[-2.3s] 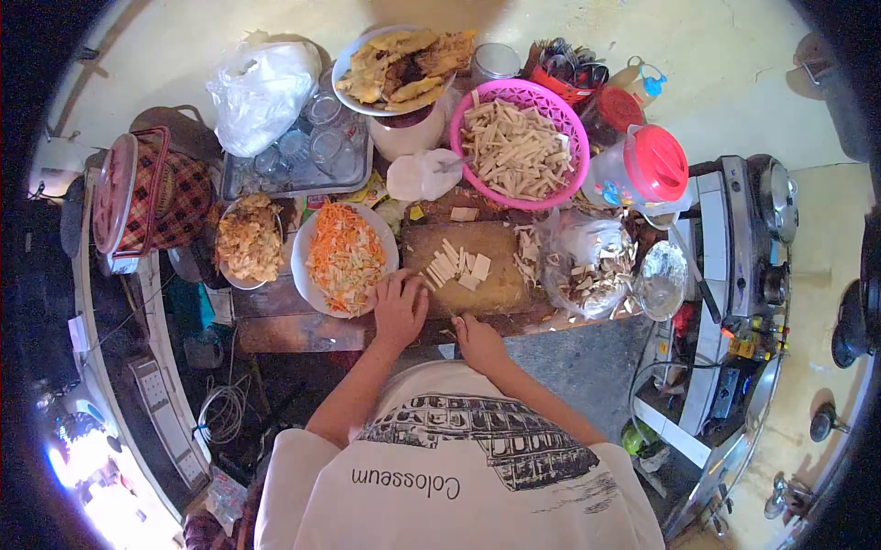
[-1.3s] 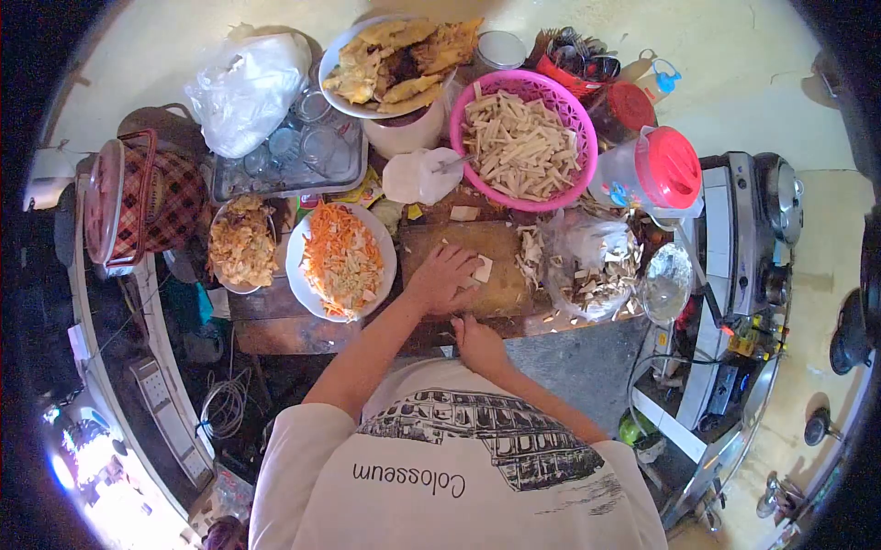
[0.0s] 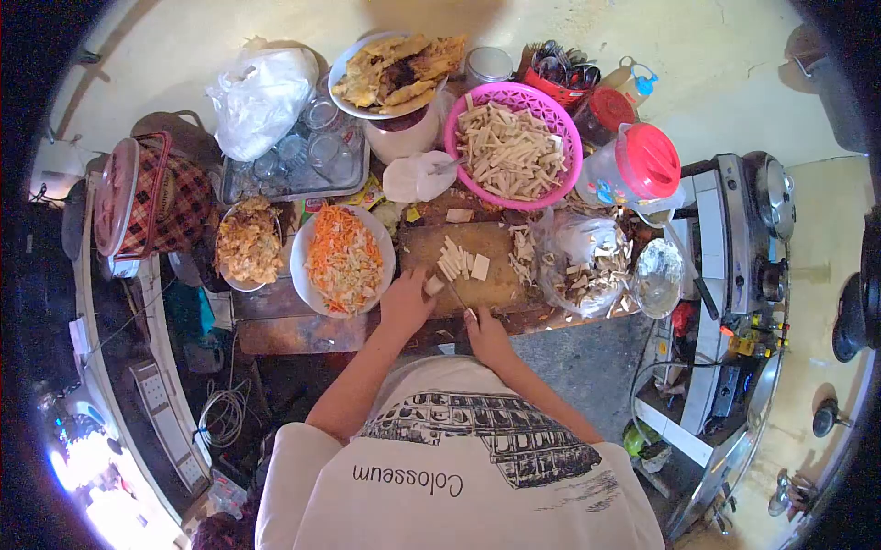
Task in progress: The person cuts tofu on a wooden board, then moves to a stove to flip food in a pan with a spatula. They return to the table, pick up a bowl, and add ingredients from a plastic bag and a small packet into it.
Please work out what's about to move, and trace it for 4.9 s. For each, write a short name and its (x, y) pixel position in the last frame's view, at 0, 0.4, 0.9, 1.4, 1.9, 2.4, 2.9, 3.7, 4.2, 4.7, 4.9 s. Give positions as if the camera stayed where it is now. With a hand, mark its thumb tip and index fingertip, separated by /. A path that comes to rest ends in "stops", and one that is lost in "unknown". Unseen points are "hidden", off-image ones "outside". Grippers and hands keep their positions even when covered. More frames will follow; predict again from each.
kitchen knife: (460, 300) (467, 299) (470, 299) (461, 301) (454, 302) (452, 302) (444, 297) (453, 305) (440, 295) (448, 304) (448, 305)
left hand: (431, 295)/(426, 269) (433, 298)/(431, 269) (425, 277)/(414, 271) (427, 291)/(419, 282) (428, 292)/(424, 278) (424, 293)/(423, 284) stops
right hand: (469, 313)/(474, 314) (474, 312)/(480, 311) (476, 313)/(479, 312) (467, 313)/(472, 313) (465, 318)/(471, 314) (465, 316)/(473, 317) (453, 313)/(463, 313) (465, 321)/(473, 324) (448, 311)/(458, 313) (460, 318)/(469, 320) (461, 321)/(469, 322)

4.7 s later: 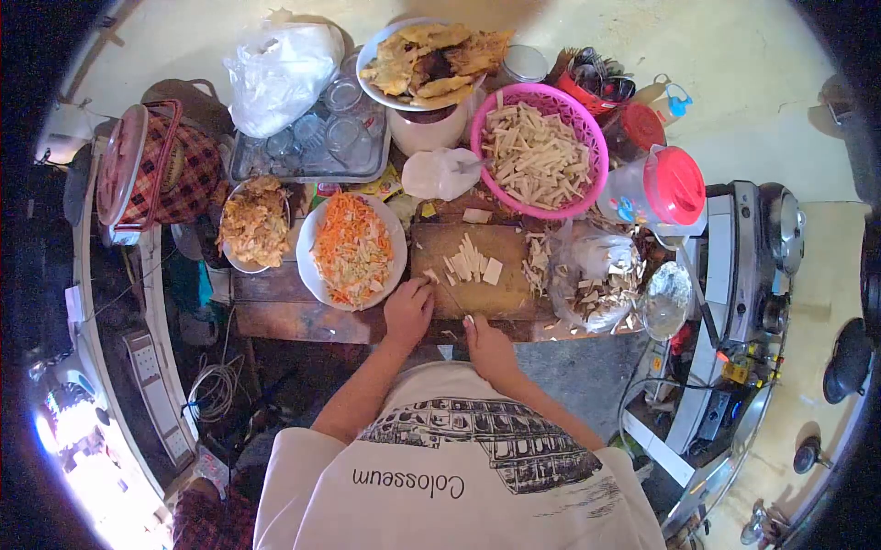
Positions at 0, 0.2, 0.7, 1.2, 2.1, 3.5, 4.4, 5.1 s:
square tofu slice: (493, 271) (493, 271) (493, 271) (493, 271) (493, 271) (426, 282) (439, 273) (439, 273)
left hand: (432, 296)/(431, 288) (431, 298)/(431, 288) (431, 296)/(430, 288) (431, 299)/(431, 290) (429, 297)/(429, 291) (435, 298)/(418, 276) (439, 290)/(430, 264) (434, 294)/(431, 272)

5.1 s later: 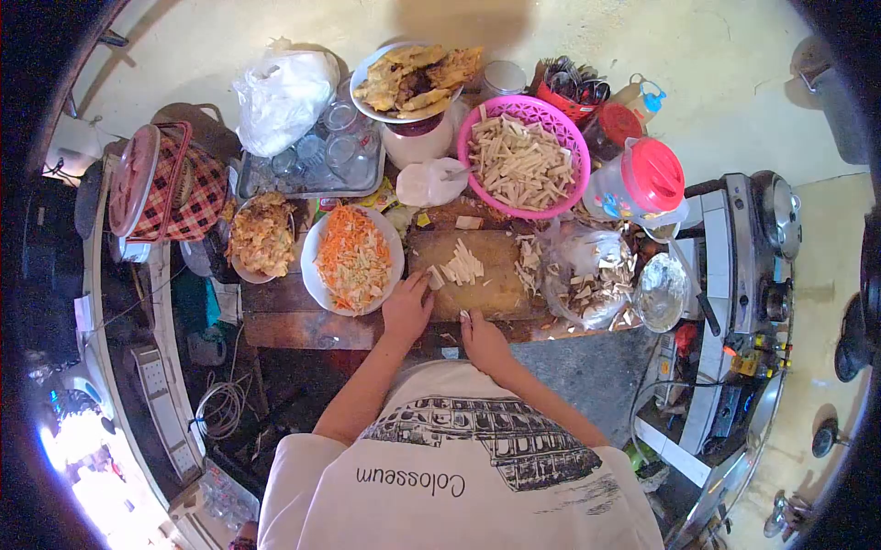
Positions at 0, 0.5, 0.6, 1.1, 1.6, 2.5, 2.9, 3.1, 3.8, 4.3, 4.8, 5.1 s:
kitchen knife: (456, 304) (454, 306) (458, 313) (455, 316) (460, 314) (462, 320) (463, 326) (460, 326) (454, 309) (452, 311) (452, 311) (462, 325)
left hand: (430, 296)/(426, 275) (442, 295)/(433, 268) (460, 296)/(455, 263) (460, 294)/(472, 264) (473, 292)/(490, 255) (473, 302)/(499, 268) (474, 307)/(503, 278) (470, 310)/(500, 281) (435, 306)/(429, 286) (435, 307)/(430, 286) (438, 303)/(432, 279) (488, 301)/(498, 267)

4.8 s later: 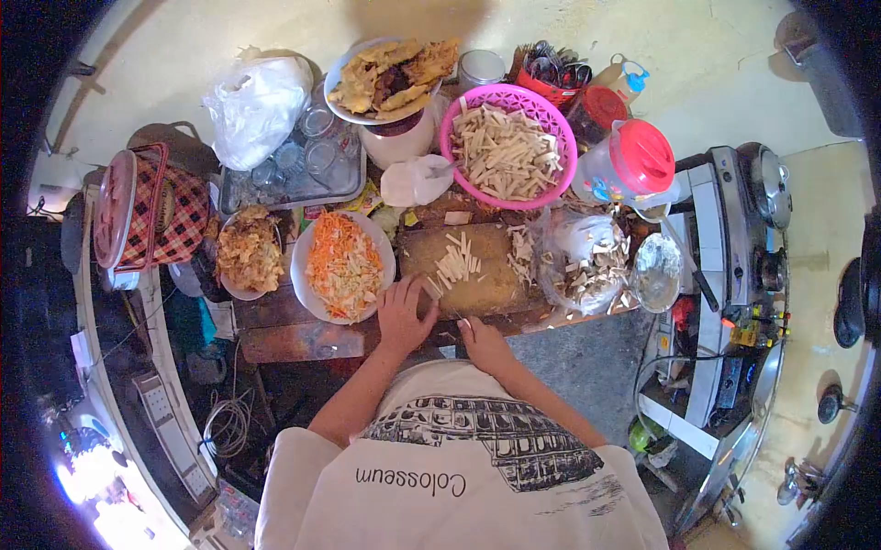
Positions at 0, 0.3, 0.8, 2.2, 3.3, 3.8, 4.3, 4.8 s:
left hand: (433, 304)/(425, 280) (484, 297)/(491, 262) (479, 301)/(496, 271) (425, 307)/(417, 287) (471, 293)/(482, 259) (415, 296)/(409, 285) (425, 298)/(419, 283) (473, 300)/(479, 270)

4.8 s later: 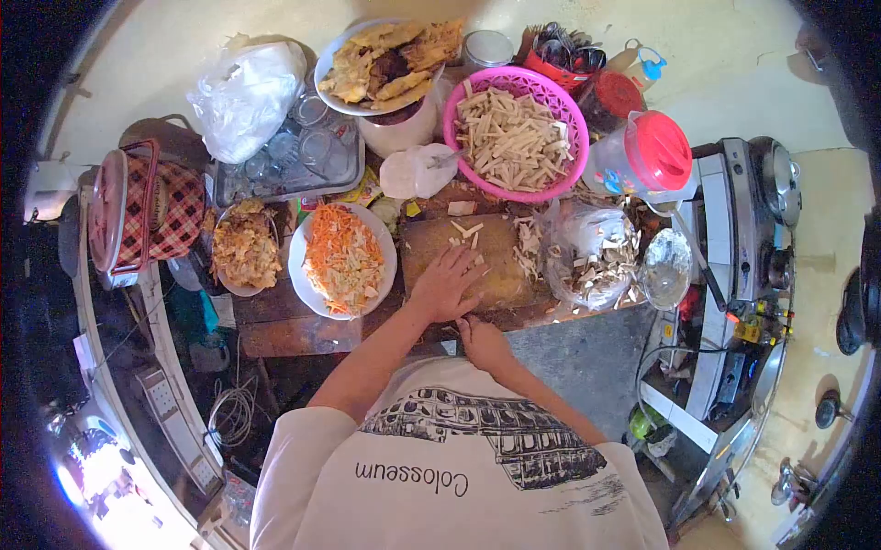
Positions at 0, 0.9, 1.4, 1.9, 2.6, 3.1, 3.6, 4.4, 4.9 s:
kitchen knife: (458, 319) (455, 305) (495, 265) (500, 257) hidden hidden hidden hidden hidden
metal spatula with wooden handle: hidden hidden hidden hidden (738, 433) (738, 433) (738, 433) (741, 425) (762, 422)
left hand: (477, 296)/(484, 264) (419, 296)/(412, 283) (444, 275)/(431, 252) (433, 286)/(429, 265) (618, 392)/(625, 386) (635, 392)/(634, 385) (693, 383)/(691, 376) (661, 403)/(659, 399) (674, 384)/(670, 380)
right hand: (460, 321)/(468, 326) (471, 314)/(478, 317) (504, 290)/(513, 286) (507, 295)/(519, 280) (572, 462)/(570, 464) (568, 459)/(565, 459) (657, 465)/(650, 466) (724, 450)/(729, 448) (744, 448)/(748, 446)

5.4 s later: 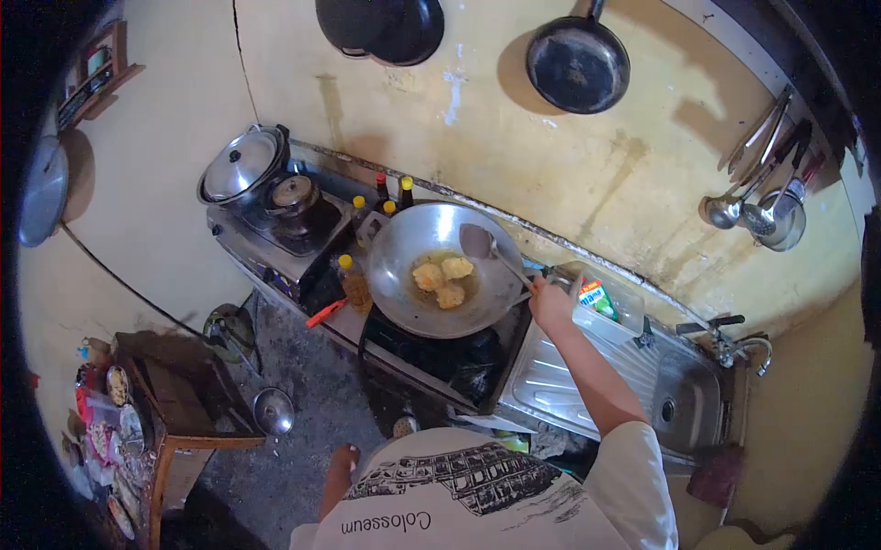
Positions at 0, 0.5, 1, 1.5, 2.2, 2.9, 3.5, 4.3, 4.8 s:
metal spatula with wooden handle: (507, 263) (489, 280) (488, 295) (482, 309) (485, 299) (501, 274) (489, 298) (496, 286) (499, 286)
golden-brown fritter: (456, 267) (451, 267) (444, 275) (437, 298) stops
pale golden fritter: (450, 294) (450, 294) (450, 294) (450, 294) (450, 294) (450, 294) (454, 280) (478, 260) (452, 280)
right hand: (533, 295)/(537, 289) (517, 299)/(528, 298) (526, 307)/(529, 311) (529, 352)/(532, 337) (524, 339)/(526, 327) (525, 300)/(530, 295) (513, 308)/(524, 306) (543, 315)/(535, 319) (536, 316)/(538, 317)

